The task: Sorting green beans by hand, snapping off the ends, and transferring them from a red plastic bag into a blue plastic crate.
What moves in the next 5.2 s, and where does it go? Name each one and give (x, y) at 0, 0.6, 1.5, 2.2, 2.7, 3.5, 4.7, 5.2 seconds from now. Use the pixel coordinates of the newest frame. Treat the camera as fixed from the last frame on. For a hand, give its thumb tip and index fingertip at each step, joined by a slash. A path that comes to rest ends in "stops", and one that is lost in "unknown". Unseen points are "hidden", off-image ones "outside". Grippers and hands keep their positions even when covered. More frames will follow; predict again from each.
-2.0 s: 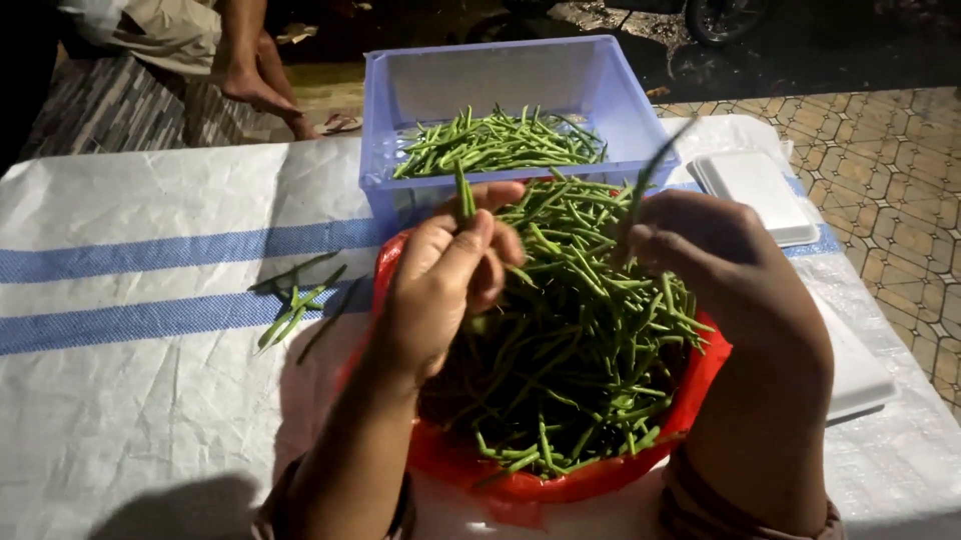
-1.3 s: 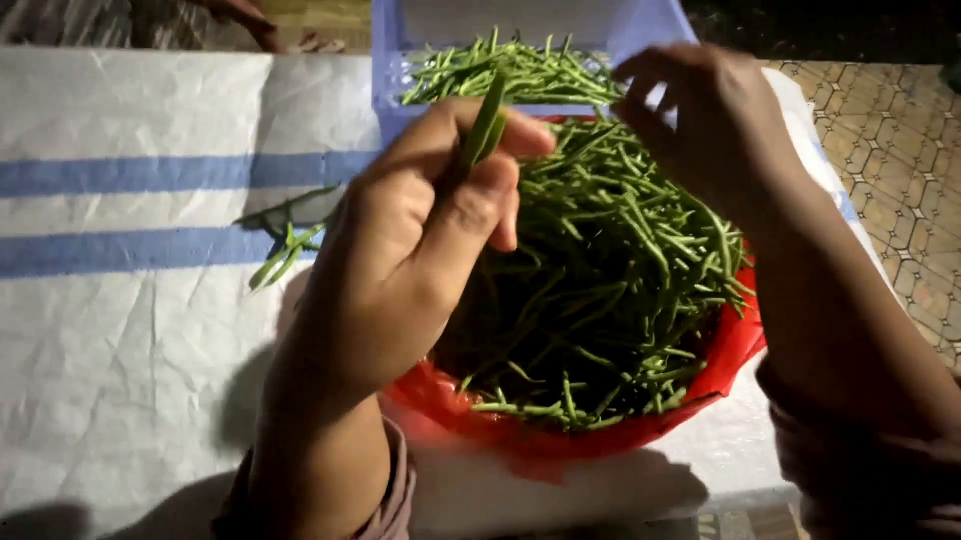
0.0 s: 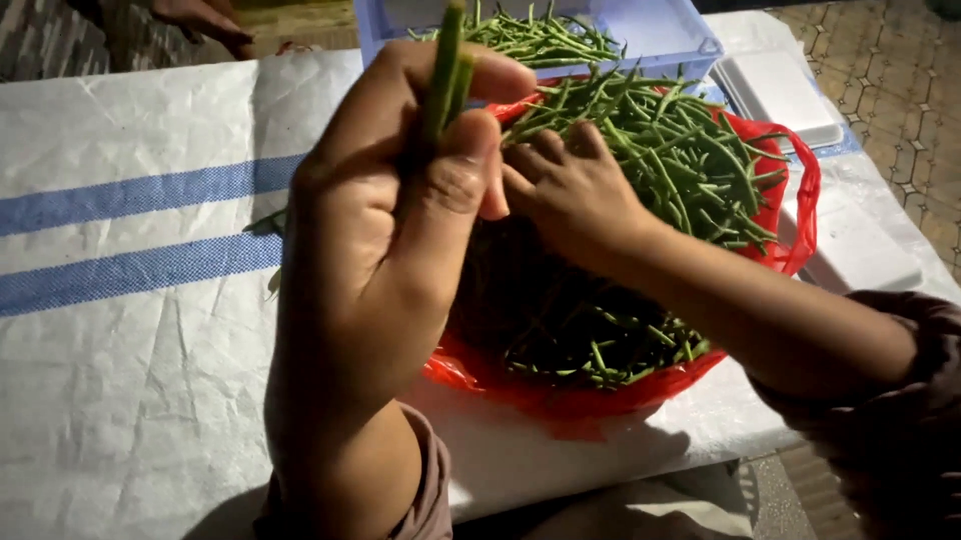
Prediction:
pair of green beans: (446, 87) (455, 98) (470, 96) (449, 90) (429, 75) (426, 63) hidden hidden
handful of green beans: hidden hidden hidden hidden (500, 226) (614, 176) (816, 59) (706, 65)
left hand: (478, 114)/(523, 93) (502, 113)/(527, 104) (511, 116)/(529, 108) (492, 107)/(511, 100) (477, 95)/(493, 84) (472, 80)/(486, 75) (705, 158)/(688, 101) (610, 262)/(585, 149)
right hand: (531, 201)/(496, 161) (521, 204)/(507, 180) (501, 295)/(485, 293) (515, 279)/(510, 271) (492, 264)/(508, 254) (581, 222)/(568, 190) outside (764, 29)/(753, 5)

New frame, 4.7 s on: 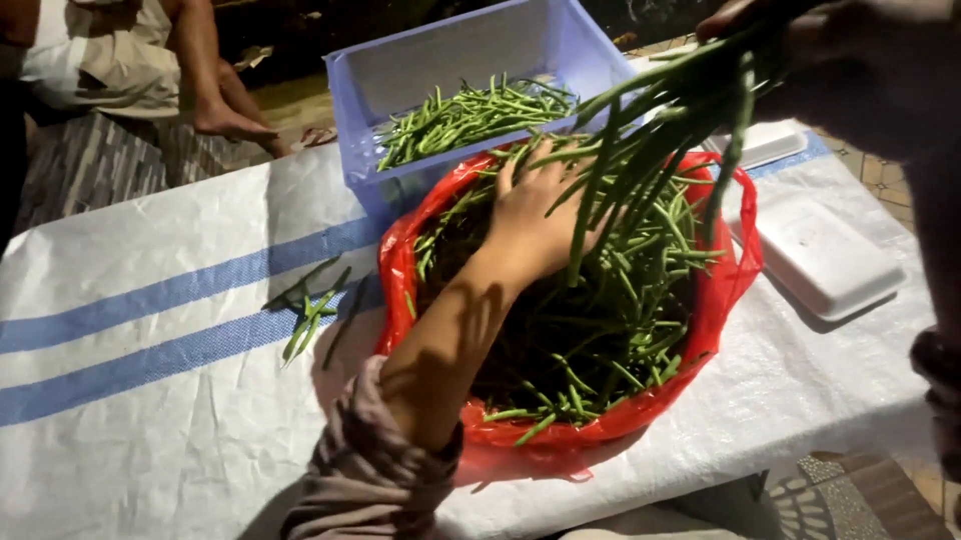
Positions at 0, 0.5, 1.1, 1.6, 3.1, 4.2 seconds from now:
handful of green beans: (683, 112) (583, 136) (568, 161) (565, 187) hidden hidden
left hand: (621, 201)/(606, 152) (544, 305)/(507, 212) (549, 235)/(519, 140) (530, 246)/(503, 186) (428, 151)/(423, 154) (503, 188)/(505, 220)
right hand: (785, 49)/(708, 33) (614, 106)/(602, 89) (541, 202)/(521, 165) (646, 184)/(595, 155) (663, 206)/(635, 182) (677, 156)/(662, 143)

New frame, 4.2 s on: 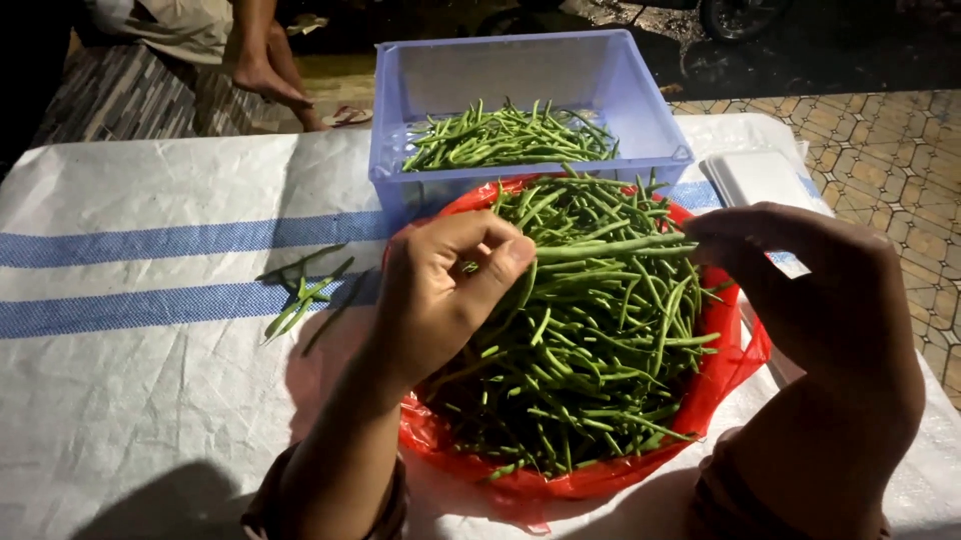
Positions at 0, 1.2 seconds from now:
left hand: (527, 246)/(521, 277) (486, 225)/(496, 208)
right hand: (710, 247)/(698, 230) (609, 272)/(614, 257)

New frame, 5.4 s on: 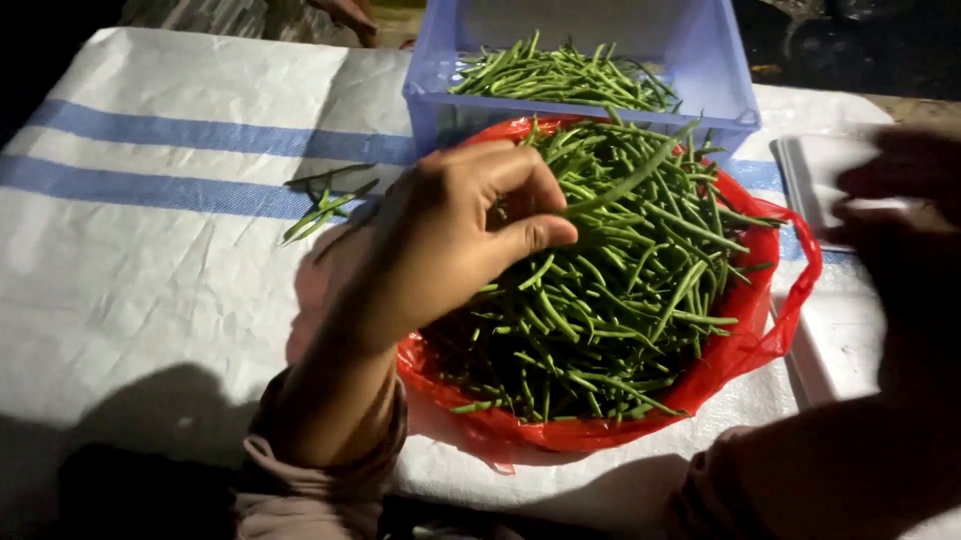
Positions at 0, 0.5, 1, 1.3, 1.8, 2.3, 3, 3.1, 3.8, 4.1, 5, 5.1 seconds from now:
curved green bean: (628, 180) (566, 236) hidden hidden hidden hidden hidden hidden hidden hidden hidden hidden
straight green bean: hidden hidden hidden hidden (481, 140) (519, 193) (457, 190) (427, 189) (373, 173) hidden hidden hidden
left hand: (580, 236)/(547, 231) (534, 250)/(532, 231) (546, 220)/(542, 184) (501, 173)/(508, 182) (487, 154)/(487, 147) (530, 169)/(523, 165) (486, 168)/(491, 147) (456, 155)/(459, 139) (394, 147)/(396, 134) (463, 163)/(460, 163) (524, 193)/(526, 193) (525, 198)/(524, 199)
right hand: (835, 246)/(845, 154) (632, 208)/(630, 203) (607, 190)/(597, 204) (621, 183)/(615, 194) (682, 207)/(667, 211) (670, 207)/(675, 191) (691, 208)/(678, 199) (727, 180)/(705, 174) (635, 141)/(634, 123) (582, 246)/(579, 232) (787, 204)/(775, 200) (793, 210)/(781, 208)

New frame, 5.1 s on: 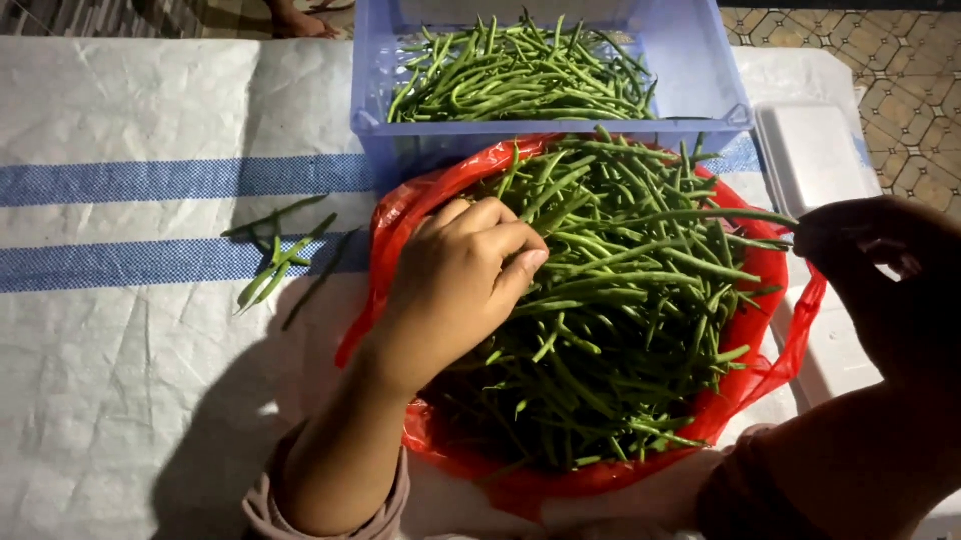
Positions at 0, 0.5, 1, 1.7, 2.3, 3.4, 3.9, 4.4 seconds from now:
short green bean: hidden hidden hidden hidden hidden (521, 152) (558, 267) (544, 245)
thick green bean: hidden hidden hidden hidden hidden (677, 172) (638, 264) hidden
left hand: (536, 255)/(535, 254) (547, 285)/(555, 246) (524, 256)/(518, 224) (522, 248)/(518, 227) (565, 256)/(565, 246) (525, 208)/(555, 186) (550, 253)/(604, 231) (588, 282)/(604, 267)
right hand: (813, 234)/(800, 231) (760, 241)/(762, 213) (689, 287)/(678, 263) (720, 265)/(709, 235) (707, 232)/(720, 178) (712, 241)/(695, 245) (692, 258)/(694, 250) (609, 312)/(609, 278)

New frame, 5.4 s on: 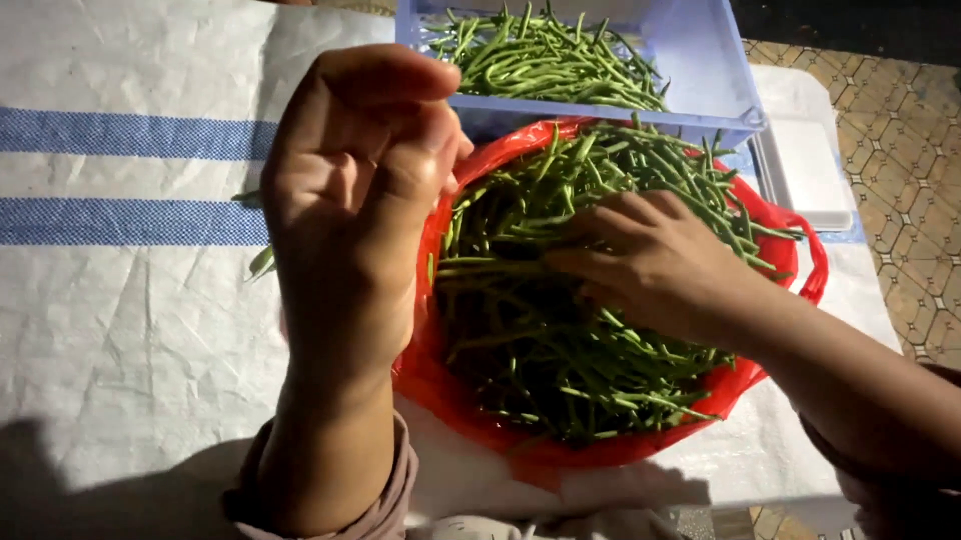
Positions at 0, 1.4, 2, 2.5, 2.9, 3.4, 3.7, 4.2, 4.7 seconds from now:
pale green bean: hidden hidden hidden hidden hidden (605, 201) (611, 178) (606, 182) (551, 166)
left hand: (433, 117)/(437, 89) (522, 153)/(531, 130) (536, 159)/(546, 138) (568, 172)/(577, 154) (569, 195)/(567, 201) (583, 183)/(540, 196) (585, 150)/(566, 92) (616, 206)/(627, 172) (560, 137)/(557, 157)
right hand: (578, 298)/(548, 256) (609, 245)/(600, 230) (631, 237)/(606, 225) (626, 204)/(591, 195) (659, 183)/(647, 188) (652, 216)/(646, 208) (648, 196)/(639, 200) (655, 223)/(639, 194) (631, 217)/(632, 219)

